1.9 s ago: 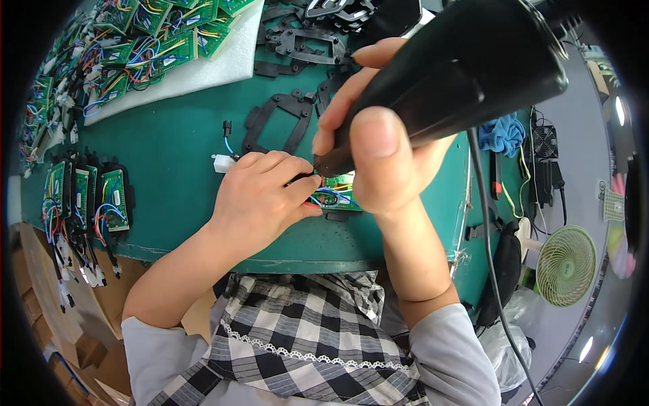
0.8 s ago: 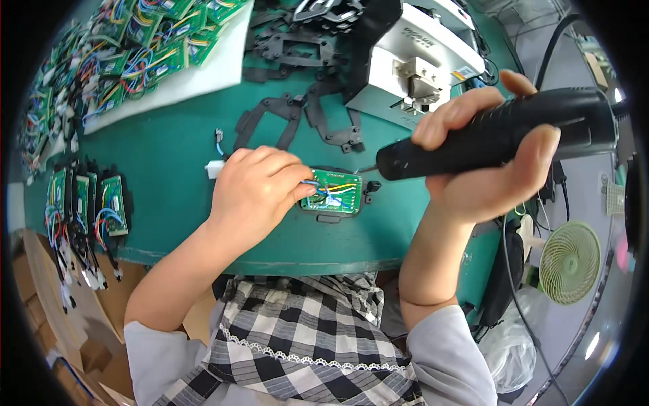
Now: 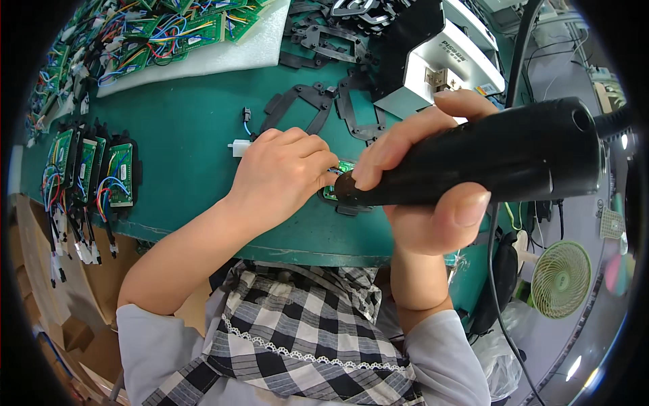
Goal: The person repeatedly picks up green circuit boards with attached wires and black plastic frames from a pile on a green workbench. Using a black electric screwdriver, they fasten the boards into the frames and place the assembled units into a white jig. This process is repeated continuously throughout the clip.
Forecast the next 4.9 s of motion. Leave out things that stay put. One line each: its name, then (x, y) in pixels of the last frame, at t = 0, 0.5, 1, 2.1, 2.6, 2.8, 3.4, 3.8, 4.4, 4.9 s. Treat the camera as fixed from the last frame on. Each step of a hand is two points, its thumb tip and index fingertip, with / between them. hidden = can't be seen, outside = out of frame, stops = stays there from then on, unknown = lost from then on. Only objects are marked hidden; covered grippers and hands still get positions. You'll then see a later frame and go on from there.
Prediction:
black electric screwdriver: (477, 157) (461, 165) (473, 151) (470, 154) (463, 152) (465, 156) (463, 159) (456, 157) (456, 153) (461, 156)
wired green circuit board in black frame: (343, 183) (341, 195) (361, 179) hidden hidden hidden hidden hidden hidden hidden
left hand: (326, 178)/(328, 165) (322, 179)/(323, 170) (347, 205)/(355, 165) (295, 133)/(310, 105) outside outside (412, 14)/(411, 9) (400, 23)/(410, 11) (397, 5)/(367, 0) (399, 64)/(411, 43)
right hand: (466, 193)/(433, 89) (436, 181)/(389, 103) (529, 143)/(497, 99) (511, 146)/(486, 124) (498, 143)/(475, 125) (501, 149)/(477, 131) (495, 143)/(462, 125) (490, 140)/(456, 123) (488, 136)/(462, 123) (494, 137)/(469, 125)

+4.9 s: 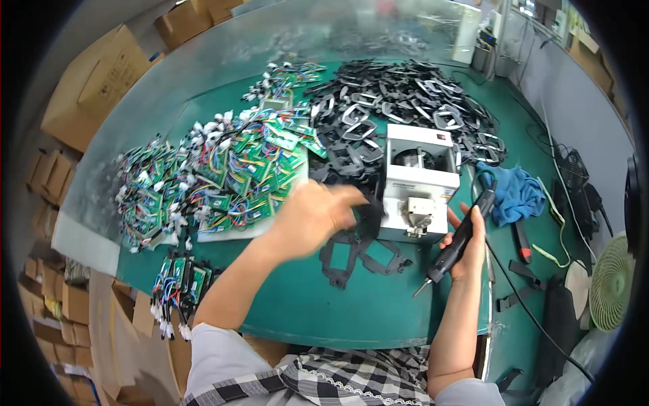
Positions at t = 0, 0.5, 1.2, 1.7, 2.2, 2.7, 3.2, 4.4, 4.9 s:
black electric screwdriver: (460, 238) (456, 235) (459, 239) (453, 243) (457, 235) (456, 235) (457, 235) (469, 193) (457, 223)
green circuit board with wires: hidden hidden hidden hidden hidden hidden (256, 169) (361, 294) (356, 285)
circuit board with LCD screen: hidden hidden (249, 174) (224, 204) (211, 213) stops
left hand: (354, 216)/(361, 194) (368, 293)/(360, 278) (262, 191)/(253, 165) (286, 233)/(275, 210) (268, 247)/(259, 248) (352, 317)/(361, 293) (251, 177)/(244, 167) (353, 310)/(348, 287) (343, 304)/(336, 283)
right hand: (478, 208)/(462, 206) (473, 205)/(456, 206) (478, 201)/(463, 200) (475, 202)/(461, 202) (473, 205)/(457, 205) (473, 203)/(458, 204) (474, 204)/(458, 204) (447, 182)/(464, 159) (457, 204)/(455, 183)

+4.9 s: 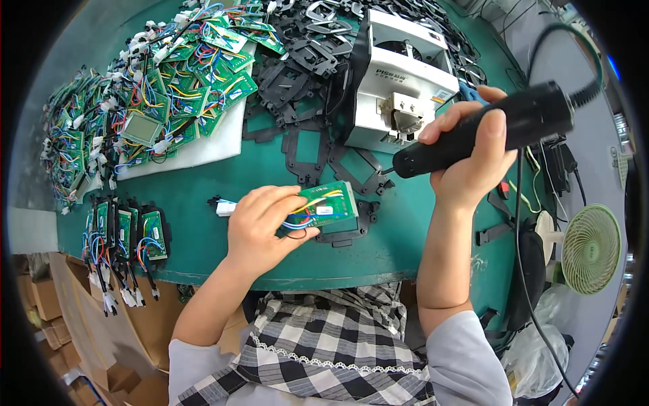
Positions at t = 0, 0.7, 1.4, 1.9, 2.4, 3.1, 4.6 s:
black electric screwdriver: (482, 132) (462, 150) (451, 151) (440, 158) (506, 98) (504, 128) (495, 121)
green circuit board with wires: (324, 205) (343, 221) (339, 220) (341, 219) (340, 215) stops
left hand: (308, 229)/(299, 203) (330, 244)/(326, 215) (325, 239)/(321, 215) (327, 242)/(322, 216) (323, 238)/(311, 204) (336, 244)/(317, 194) (326, 236)/(319, 198)
right hand: (496, 105)/(475, 86) (457, 146)/(445, 107) (442, 153)/(435, 109) (399, 183)/(406, 124) (535, 72)/(511, 48) (555, 117)/(509, 71) (513, 91)/(487, 73)

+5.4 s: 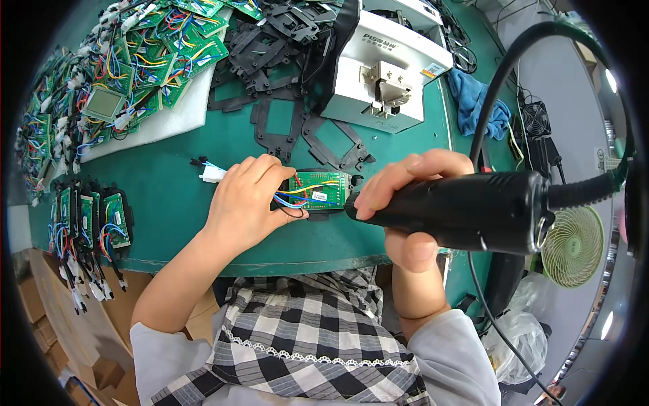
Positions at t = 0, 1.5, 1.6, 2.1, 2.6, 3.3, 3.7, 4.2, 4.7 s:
black electric screwdriver: (451, 208) (369, 81) (366, 80) (502, 95) (495, 83) (372, 135) (362, 171) (452, 144) (462, 142)
green circuit board with wires: (318, 191) (321, 194) (320, 194) (320, 193) (320, 194) (319, 195) (312, 198) (334, 197) (51, 214)
black plastic frame: (321, 195) (322, 198) (322, 198) (323, 197) (322, 199) (323, 210) (322, 213) (339, 199) (53, 213)
left hand: (297, 218)/(290, 174) (294, 216)/(292, 190) (296, 213)/(290, 192) (302, 221)/(292, 193) (302, 194)/(289, 186) (297, 185)/(291, 179) (298, 185)/(293, 181) (311, 228)/(312, 190) (46, 222)/(52, 215)
right hand: (407, 261)/(417, 156) (316, 87)/(331, 52) (303, 104)/(322, 57) (560, 86)/(515, 40) (539, 69)/(492, 32) (339, 172)/(345, 85) (297, 226)/(318, 105) (530, 132)/(478, 84) (512, 126)/(481, 105)

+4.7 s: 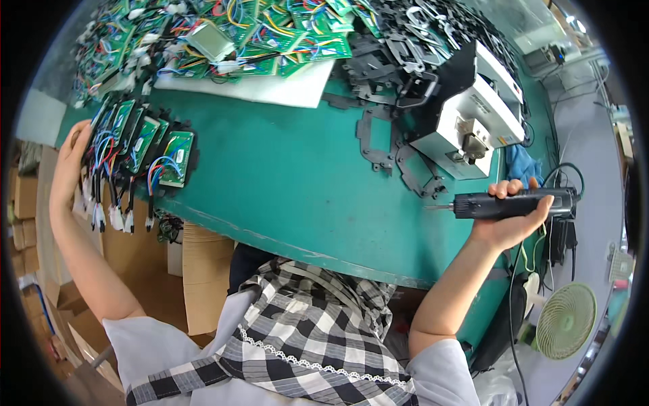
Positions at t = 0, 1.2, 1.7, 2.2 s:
black electric screwdriver: (510, 204) (495, 209) (514, 224) (509, 219)
green circuit board with wires: (98, 120) (115, 110) stops
black plastic frame: (101, 120) (118, 111) stops
left hand: (86, 126)/(94, 124) (381, 109)/(388, 104) (404, 233)/(421, 229) (348, 113)/(354, 86)
right hand: (551, 202)/(532, 178) (538, 207)/(518, 183) (550, 233)/(542, 204) (549, 227)/(536, 194)

